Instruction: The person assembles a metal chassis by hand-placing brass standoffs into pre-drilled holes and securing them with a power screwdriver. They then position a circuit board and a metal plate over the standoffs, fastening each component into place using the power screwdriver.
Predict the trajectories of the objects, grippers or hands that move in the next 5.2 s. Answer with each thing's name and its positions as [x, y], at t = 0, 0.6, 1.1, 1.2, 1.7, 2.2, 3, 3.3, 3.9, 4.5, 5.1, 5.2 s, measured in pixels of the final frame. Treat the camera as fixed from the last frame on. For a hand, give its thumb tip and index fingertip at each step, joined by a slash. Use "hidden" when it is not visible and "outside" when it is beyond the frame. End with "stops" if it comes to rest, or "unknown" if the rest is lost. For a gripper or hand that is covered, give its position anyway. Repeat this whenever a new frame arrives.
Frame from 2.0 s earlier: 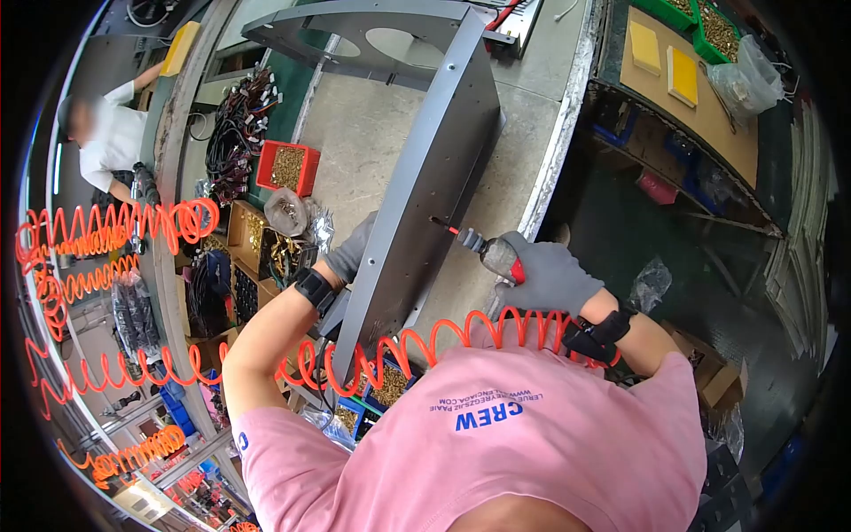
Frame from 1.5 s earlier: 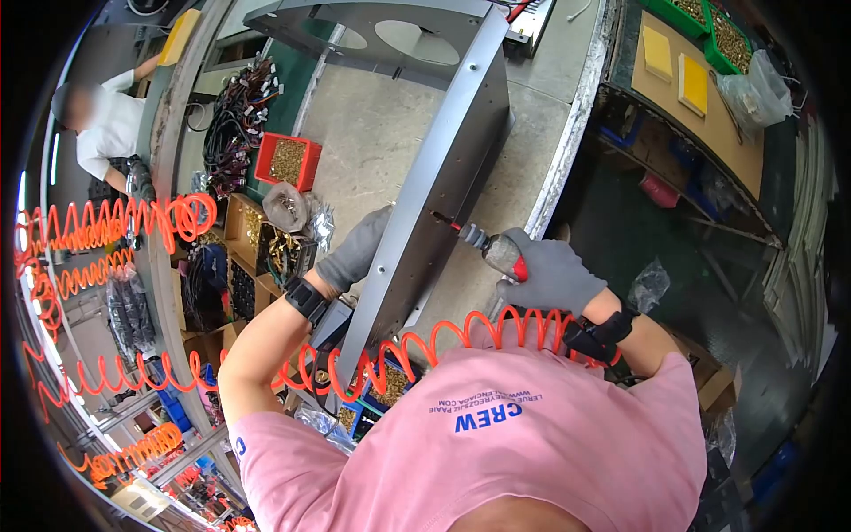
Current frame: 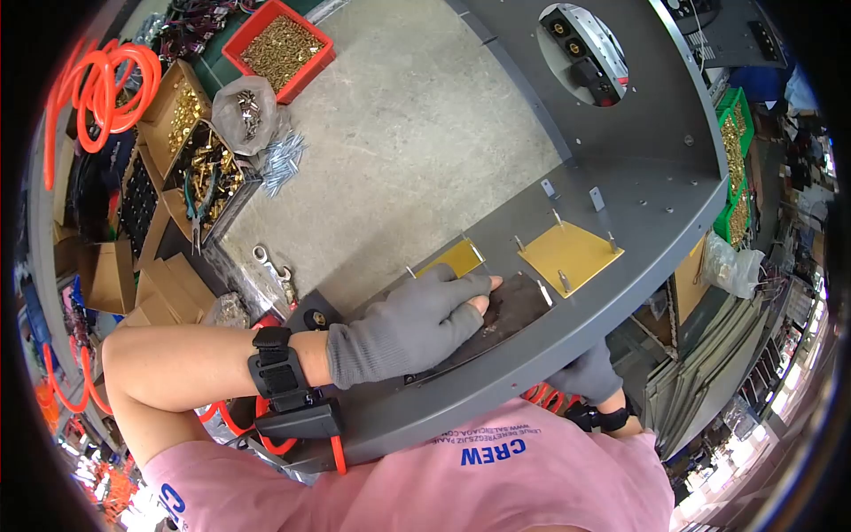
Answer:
red and silver pneumatic screwdriver: hidden [561, 354] [560, 359] [560, 358] [562, 358] [561, 357] [560, 358] [560, 356] [565, 343] [554, 335] [555, 330] [551, 329]
orange coiled air hose: [246, 419] [246, 419] [246, 419] [246, 419] [246, 419] [246, 419] [246, 419] [246, 419] [290, 435] [296, 432] [423, 402] [422, 400]
left hand: [481, 307]/[490, 281] [241, 111]/[242, 106] [259, 114]/[256, 111] [245, 100]/[240, 103] [473, 215]/[475, 204] [502, 277]/[498, 255] [491, 273]/[496, 252] [517, 265]/[514, 254] [515, 259]/[509, 253] [512, 256]/[503, 260] [506, 253]/[501, 251] [507, 254]/[501, 251]
right hand: [540, 362]/[547, 340] [539, 362]/[547, 320] [539, 364]/[546, 322] [539, 365]/[548, 323] [539, 361]/[550, 320] [538, 362]/[550, 315] [540, 358]/[549, 342] [539, 364]/[550, 313] stops

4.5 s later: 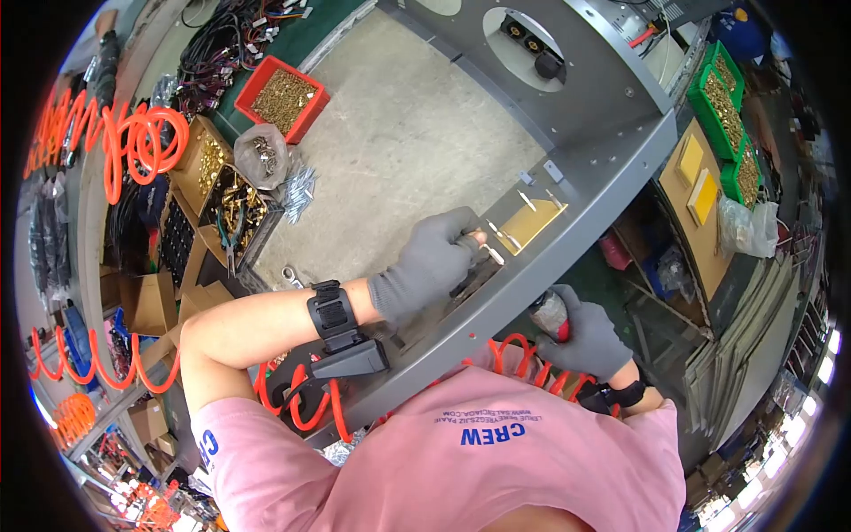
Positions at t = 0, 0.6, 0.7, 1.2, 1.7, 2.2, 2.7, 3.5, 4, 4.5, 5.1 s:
red and silver pneumatic screwdriver: [548, 313] [546, 307] [543, 306] [552, 326] [531, 344] [549, 359] [519, 372] [460, 476] [466, 463] [472, 461] [459, 459]
orange coiled air hose: [303, 402] [432, 385] [434, 385] [365, 426] [309, 390] [305, 430] [403, 428] [378, 518] [372, 499] [373, 495] [367, 488]
left hand: [483, 237]/[479, 243] [479, 236]/[478, 236] [480, 237]/[478, 236] [346, 174]/[353, 175] [283, 408]/[273, 382] [244, 484]/[240, 489] [430, 433]/[424, 425] [433, 454]/[437, 448] [460, 478]/[450, 469] [450, 488]/[453, 467] [450, 492]/[456, 470]
right hand: [542, 340]/[550, 291] [545, 334]/[551, 290] [542, 336]/[548, 290] [552, 356]/[563, 317] [537, 378]/[539, 327] [565, 392]/[549, 341] [543, 391]/[518, 359] [485, 486]/[453, 467] [489, 466]/[464, 455] [495, 463]/[469, 453] [483, 464]/[458, 449]

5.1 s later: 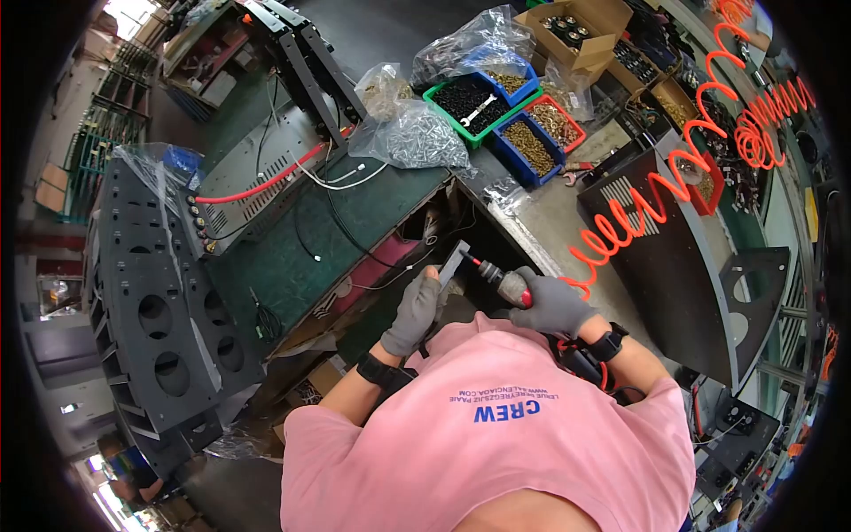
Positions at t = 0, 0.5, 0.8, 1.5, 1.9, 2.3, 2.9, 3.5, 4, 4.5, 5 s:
red and silver pneumatic screwdriver: [509, 286] [539, 268] [563, 268] [709, 336] [727, 364] [711, 373] [682, 404] [684, 392] [696, 369] [700, 373] [702, 367]
orange coiled air hose: [645, 202] [642, 201] [649, 196] [638, 221] [659, 216] [691, 232] [670, 341] [679, 320] [694, 279] [699, 293] [699, 285]
small flat gray metal bar: [451, 266] [403, 246] hidden hidden hidden hidden hidden hidden hidden hidden hidden
left hand: [431, 270]/[452, 277] [406, 255]/[406, 258] [377, 254]/[378, 249] [361, 248]/[364, 248] [526, 189]/[522, 193] [752, 209]/[747, 202] [696, 172]/[696, 170] [712, 186]/[710, 184] [761, 316]/[751, 320] [753, 349]/[744, 355] [756, 341]/[748, 349]
right hand: [517, 316]/[518, 284] [537, 298]/[545, 263] [556, 294]/[571, 260] [683, 343]/[710, 316] [712, 367]/[729, 348] [701, 374]/[715, 363] [677, 389]/[683, 397] [679, 380]/[688, 387] [691, 362]/[697, 369] [693, 366]/[702, 375] [696, 358]/[706, 369]

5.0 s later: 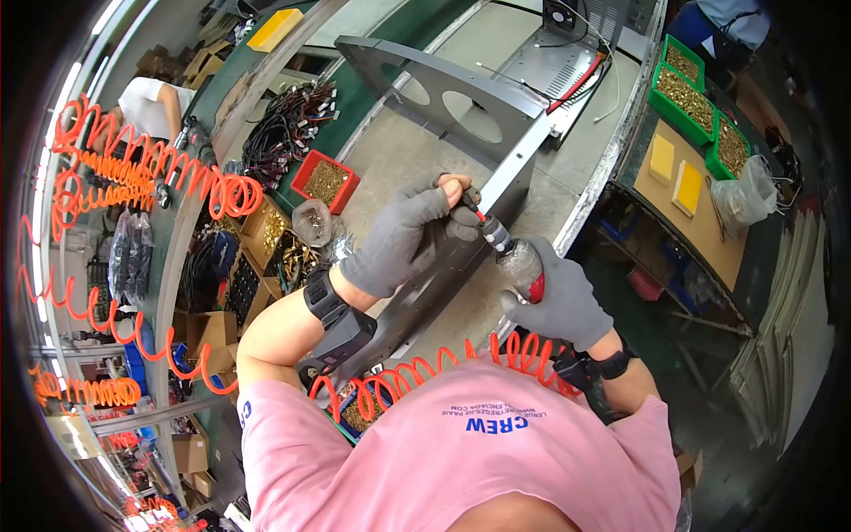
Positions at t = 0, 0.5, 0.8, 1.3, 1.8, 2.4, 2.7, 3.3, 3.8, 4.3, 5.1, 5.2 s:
red and silver pneumatic screwdriver: [517, 265] [516, 259] [568, 282] [523, 325] [497, 325] [491, 333] [468, 344] [460, 345] [459, 343] [460, 347] [474, 371] [474, 370]
orange coiled air hose: [406, 378] [399, 376] [398, 370] [426, 377] [402, 389] [384, 396] [361, 407] [370, 389] [372, 389] [387, 385] [270, 369] [270, 369]
small brass screw: hidden [462, 188] [536, 215] [483, 287] [455, 293] [440, 297] [411, 312] [405, 313] hidden hidden hidden hidden
left hand: [448, 185]/[469, 187] [379, 156]/[398, 153] [314, 203]/[315, 213] [317, 230]/[317, 224] [309, 224]/[306, 222] [375, 250]/[377, 254] [358, 290]/[366, 290] [357, 285]/[363, 275] [359, 287]/[367, 281] [373, 293]/[381, 288] [386, 300]/[393, 297] [379, 310]/[389, 299]
right hand: [504, 299]/[521, 241] [502, 296]/[515, 239] [554, 307]/[565, 265] [521, 347]/[530, 316] [500, 347]/[507, 319] [498, 359]/[504, 328] [483, 370]/[486, 340] [469, 372]/[474, 341] [466, 370]/[472, 337] [462, 374]/[467, 337] [458, 381]/[467, 339] [458, 380]/[467, 340]

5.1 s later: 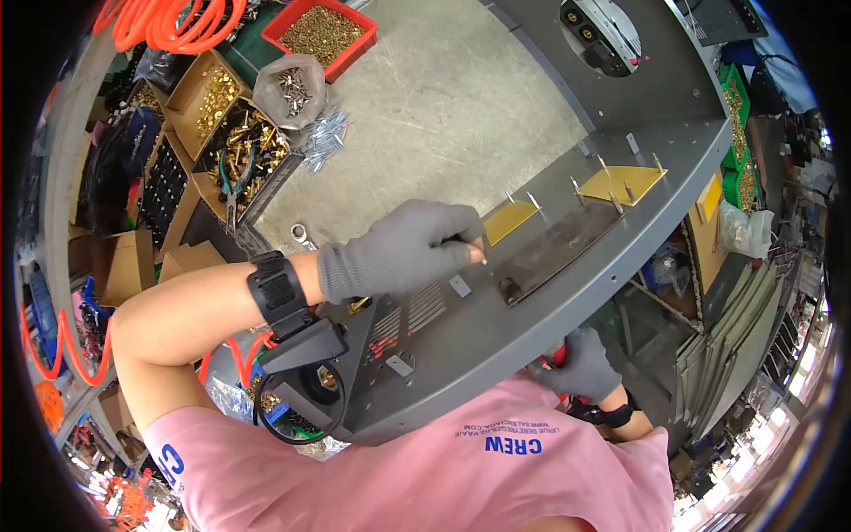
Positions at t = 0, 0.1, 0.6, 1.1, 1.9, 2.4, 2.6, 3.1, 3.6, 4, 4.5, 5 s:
small silver standoff: [481, 259] [472, 277] [459, 325] [476, 257] [489, 274] [486, 272] [488, 273] [486, 275] [488, 278] [490, 278] [484, 274] [484, 274]
left hand: [473, 256]/[473, 248] [461, 273]/[475, 254] [456, 317]/[462, 309] [470, 255]/[462, 249] [486, 268]/[471, 257] [484, 262]/[473, 248] [485, 260]/[472, 250] [484, 261]/[471, 252] [485, 262]/[474, 252] [486, 263]/[475, 255] [341, 51]/[341, 43] [334, 48]/[333, 45]

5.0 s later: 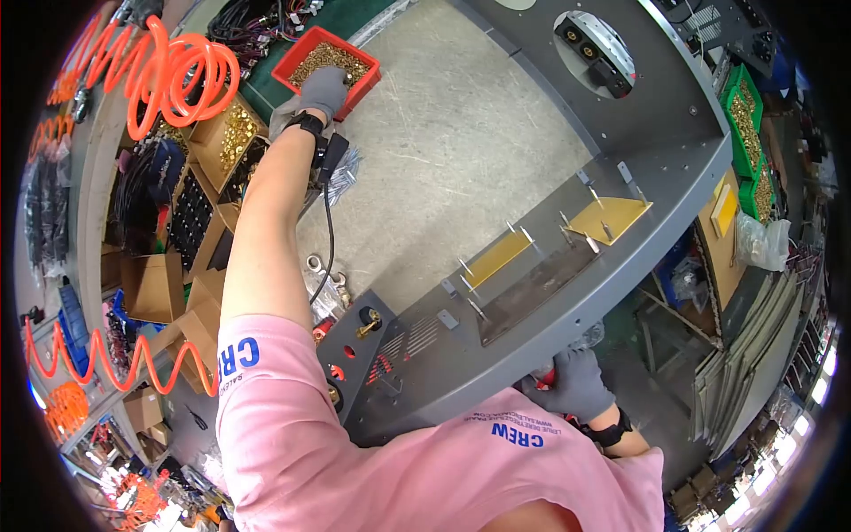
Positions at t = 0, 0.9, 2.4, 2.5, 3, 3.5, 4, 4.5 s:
red and silver pneumatic screwdriver: [543, 375] [542, 352] [579, 337] [579, 339] [605, 359] [565, 360] [527, 366] [528, 372]
orange coiled air hose: [186, 366] [392, 383] [404, 388] [404, 389] [414, 395] [409, 375] [385, 367] [368, 363]
small brass screw: hidden hidden [577, 273] [570, 261] [589, 269] [527, 301] [476, 322] [491, 338]
left hand: [342, 84]/[341, 81] [519, 214]/[508, 211] [589, 274]/[579, 257] [589, 277]/[583, 256] [329, 73]/[333, 81] [306, 129]/[302, 124] [291, 114]/[288, 109] [351, 110]/[356, 95]
right hand: [525, 382]/[539, 334] [538, 383]/[553, 342] [556, 373]/[592, 310] [555, 374]/[589, 311] [585, 384]/[613, 333] [557, 389]/[572, 344] [532, 397]/[539, 350] [531, 398]/[542, 358]

